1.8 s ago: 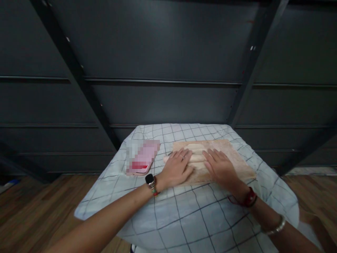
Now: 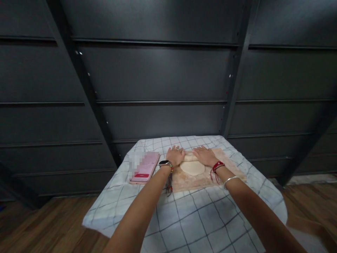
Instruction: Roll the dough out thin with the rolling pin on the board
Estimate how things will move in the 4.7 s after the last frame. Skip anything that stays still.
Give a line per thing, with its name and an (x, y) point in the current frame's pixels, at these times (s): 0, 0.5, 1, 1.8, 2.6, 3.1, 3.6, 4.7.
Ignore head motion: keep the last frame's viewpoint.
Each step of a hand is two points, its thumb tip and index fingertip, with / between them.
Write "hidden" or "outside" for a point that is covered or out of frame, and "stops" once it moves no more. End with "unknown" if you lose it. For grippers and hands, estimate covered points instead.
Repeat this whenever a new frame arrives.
left hand: (185, 153)/(183, 151) (183, 149)/(183, 151) (190, 159)/(187, 157) (190, 164)/(186, 157) unknown
right hand: (193, 153)/(193, 151) (192, 145)/(195, 148) (195, 155)/(196, 156) (195, 155)/(197, 155) (195, 154)/(197, 156) (195, 154)/(197, 156) (195, 154)/(198, 156) (194, 154)/(193, 149)

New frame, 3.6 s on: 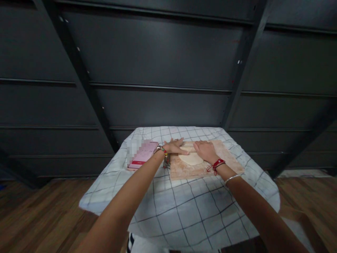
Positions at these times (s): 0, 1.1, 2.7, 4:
right hand: (194, 144)/(196, 147) (193, 144)/(192, 139) (195, 137)/(196, 134) (196, 157)/(194, 151)

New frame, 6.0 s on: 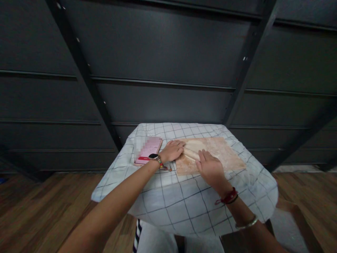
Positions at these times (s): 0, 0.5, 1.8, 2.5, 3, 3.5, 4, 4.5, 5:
wooden rolling pin: (191, 154) (192, 154) (194, 153) (193, 153) (190, 156) (195, 148) (195, 149) (189, 156) (193, 148)
left hand: (183, 147)/(185, 144) (187, 146)/(186, 141) (186, 144)/(187, 142) (187, 144)/(187, 143) (183, 150)/(184, 145) (188, 137)/(187, 138) (188, 140)/(187, 139) (183, 152)/(183, 146) (186, 142)/(186, 138)
right hand: (198, 160)/(199, 152) (199, 159)/(198, 151) (199, 153)/(197, 149) (199, 155)/(196, 150) (196, 162)/(194, 154) (198, 140)/(197, 140) (198, 143)/(196, 144) (196, 161)/(190, 154) (203, 147)/(197, 139)

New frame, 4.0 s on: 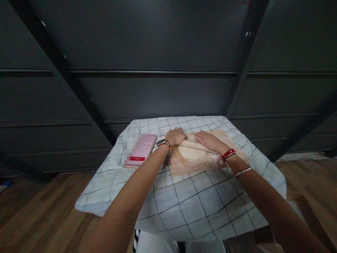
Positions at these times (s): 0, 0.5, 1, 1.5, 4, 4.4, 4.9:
wooden rolling pin: (193, 145) (185, 154) (190, 145) (189, 141) (192, 145) (195, 150) (197, 155)
left hand: (185, 135)/(183, 134) (178, 150)/(178, 143) (181, 138)/(181, 134) unknown
right hand: (195, 139)/(193, 139) (192, 159)/(186, 152) (201, 143)/(194, 134) (193, 131)/(194, 129) (196, 137)/(197, 130) (200, 141)/(198, 137) (205, 148)/(201, 144)

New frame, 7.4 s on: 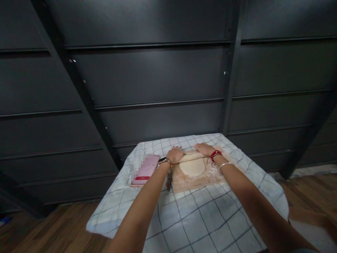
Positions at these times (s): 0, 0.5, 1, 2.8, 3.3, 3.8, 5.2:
wooden rolling pin: hidden (194, 160) (197, 165) hidden hidden (190, 154) hidden

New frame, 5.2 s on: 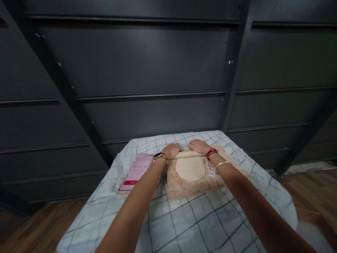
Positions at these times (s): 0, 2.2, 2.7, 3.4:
wooden rolling pin: hidden (188, 155) (190, 156) (189, 166)

